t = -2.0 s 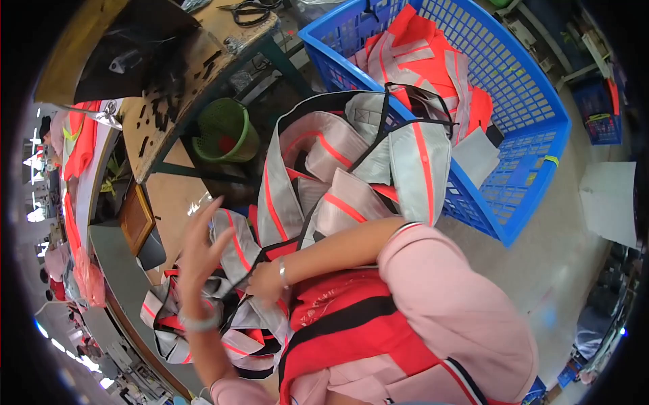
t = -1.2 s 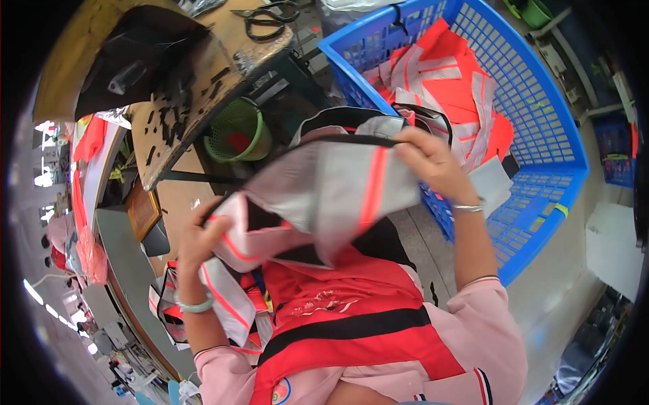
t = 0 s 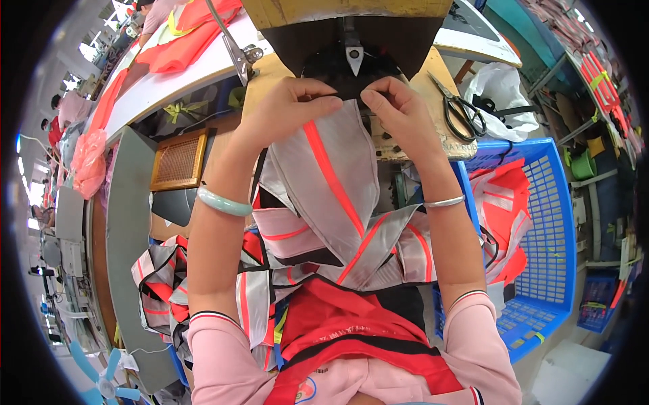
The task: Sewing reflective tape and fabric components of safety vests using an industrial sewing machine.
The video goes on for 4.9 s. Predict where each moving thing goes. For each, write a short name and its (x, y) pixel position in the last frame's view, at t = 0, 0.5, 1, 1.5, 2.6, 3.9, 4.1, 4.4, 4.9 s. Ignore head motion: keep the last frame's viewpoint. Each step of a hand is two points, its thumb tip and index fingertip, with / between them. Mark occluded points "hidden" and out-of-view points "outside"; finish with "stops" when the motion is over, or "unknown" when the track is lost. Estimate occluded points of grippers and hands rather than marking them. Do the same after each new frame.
silver and orange safety vest: (330, 197) (329, 189) (326, 192) (364, 240) (348, 199) (345, 242) (365, 252) (366, 253) (346, 193)
left hand: (337, 106)/(333, 101) (339, 90)/(334, 86) (324, 95)/(325, 93) (339, 195)/(341, 181) (337, 98)/(331, 92) (361, 145)/(352, 146) (379, 167)/(376, 165) (335, 227)/(331, 212) (313, 111)/(307, 113)
right hand: (367, 95)/(366, 97) (369, 77)/(365, 82) (395, 80)/(394, 73) (416, 191)/(414, 166) (372, 97)/(369, 96) (351, 204)/(344, 187) (363, 208)/(355, 193) (398, 187)/(403, 176) (381, 98)/(384, 100)

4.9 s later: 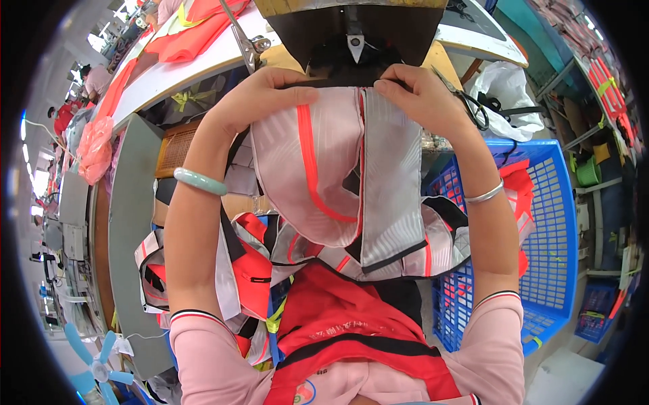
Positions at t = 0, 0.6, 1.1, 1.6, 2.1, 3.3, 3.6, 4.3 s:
silver and orange safety vest: (345, 177) (353, 170) (370, 254) (366, 208) (356, 167) (385, 252) (401, 205) (400, 175)
silver and orange safety vest: hidden hidden hidden (237, 274) (237, 274) (281, 263) (293, 200) (293, 164)
left hand: (315, 96)/(310, 100) (295, 55)/(297, 62) (360, 213)/(354, 191) (315, 153)/(318, 137) (320, 82)/(314, 80) (307, 211)/(301, 200) (328, 109)/(317, 115) (326, 64)/(322, 69)
right hand: (381, 87)/(385, 90) (401, 49)/(399, 56) (366, 213)/(362, 150) (404, 133)/(407, 130) (379, 73)/(378, 78) (397, 196)/(395, 183) (404, 113)/(409, 109) (389, 71)/(396, 70)

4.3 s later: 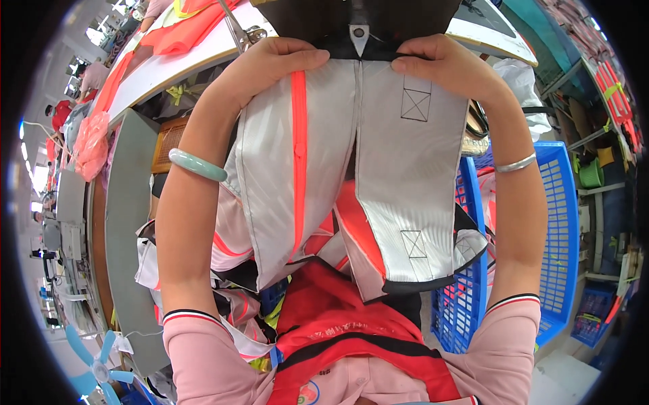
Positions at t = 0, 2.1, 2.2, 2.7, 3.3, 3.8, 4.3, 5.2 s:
silver and orange safety vest: (406, 182) (515, 222) stops
silver and orange safety vest: (289, 172) (333, 191) (337, 185) (334, 189) (324, 273) (348, 285) (347, 187) (339, 236)
left hand: (326, 57)/(323, 63) (319, 87)/(319, 77) (318, 82)/(319, 72) (311, 66)/(312, 57) (365, 173)/(368, 185) (308, 234)/(297, 224) (321, 86)/(310, 87) (370, 182)/(362, 171)
right hand: (398, 67)/(405, 66) (386, 78)/(392, 75) (386, 70)/(390, 68) (420, 58)/(416, 56) (358, 238)/(355, 226) (396, 215)/(397, 206) (399, 85)/(404, 86) (379, 198)/(364, 120)

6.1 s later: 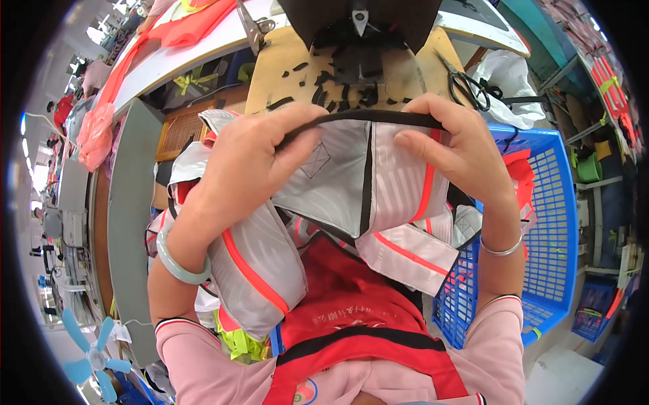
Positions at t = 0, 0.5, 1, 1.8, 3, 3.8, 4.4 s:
silver and orange safety vest: (365, 187) (367, 157) (373, 153) (357, 243) (318, 282) (344, 280) (379, 239)
left hand: (312, 138)/(316, 117) (327, 63)/(314, 67) (325, 50)/(320, 55) (307, 174)/(321, 196) (147, 300)/(141, 287) (179, 208)/(181, 198) (170, 314)/(168, 316)
right hand: (407, 139)/(412, 124) (389, 57)/(391, 62) (385, 46)/(385, 50) (351, 227)/(351, 213) (299, 271)/(289, 262) (304, 292)/(305, 283) (372, 230)/(380, 217)

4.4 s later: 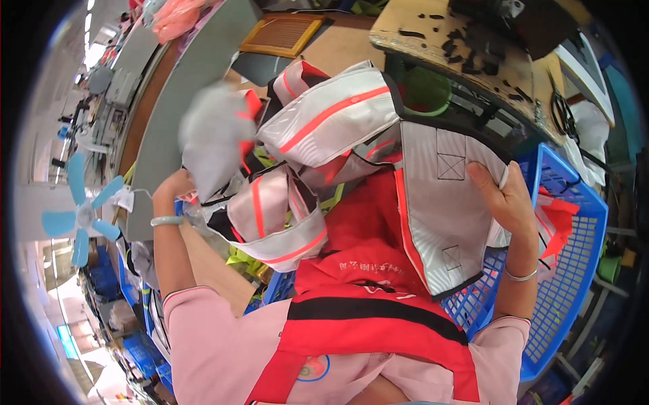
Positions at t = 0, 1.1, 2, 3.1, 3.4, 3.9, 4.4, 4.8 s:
silver and orange safety vest: (441, 202) (478, 178) (496, 137) (544, 254) (568, 235) stops
silver and orange safety vest: (319, 127) (433, 107) (436, 69) (481, 158) (502, 205) (465, 202) (476, 123) (469, 99)
left hand: (195, 189)/(190, 191) (492, 87)/(483, 78) (494, 19)/(488, 18) (518, 129)/(512, 111) (506, 145)/(501, 133) (426, 167)/(434, 142) (486, 78)/(479, 69) (483, 37)/(476, 36)
right hand: (468, 171)/(473, 168) (526, 110)/(523, 107) (519, 37)/(519, 43) (626, 243)/(626, 242) (422, 116)/(426, 99) (473, 171)/(486, 160) (529, 94)/(527, 91) (523, 56)/(519, 57)

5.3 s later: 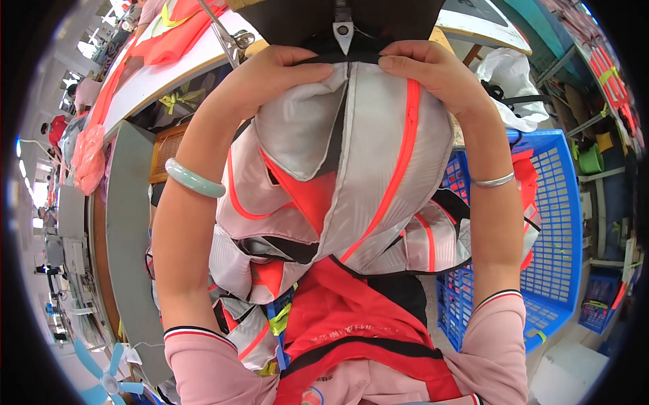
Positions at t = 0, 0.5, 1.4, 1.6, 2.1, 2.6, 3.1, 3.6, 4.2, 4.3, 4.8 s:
silver and orange safety vest: (340, 167) (340, 173) (384, 304) (362, 244) (346, 178) (348, 166) (348, 223) (372, 255) (404, 262) (382, 251) (352, 190)
left hand: (331, 72)/(327, 72) (323, 82)/(321, 81) (341, 268)/(318, 229) (316, 164)/(295, 147) (300, 80)/(293, 82) (301, 66)/(295, 68) (291, 137)/(285, 128) (415, 204)/(398, 204) (324, 204)/(335, 180) (324, 169)/(326, 146) (319, 82)/(317, 72)
right hand: (384, 62)/(379, 63) (411, 78)/(402, 68) (474, 216)/(478, 203) (432, 139)/(437, 131) (383, 62)/(390, 66) (383, 48)/(391, 55) (532, 150)/(531, 151) (378, 245)/(376, 229) (409, 205)/(412, 182) (414, 171)/(422, 151) (377, 79)/(384, 74)

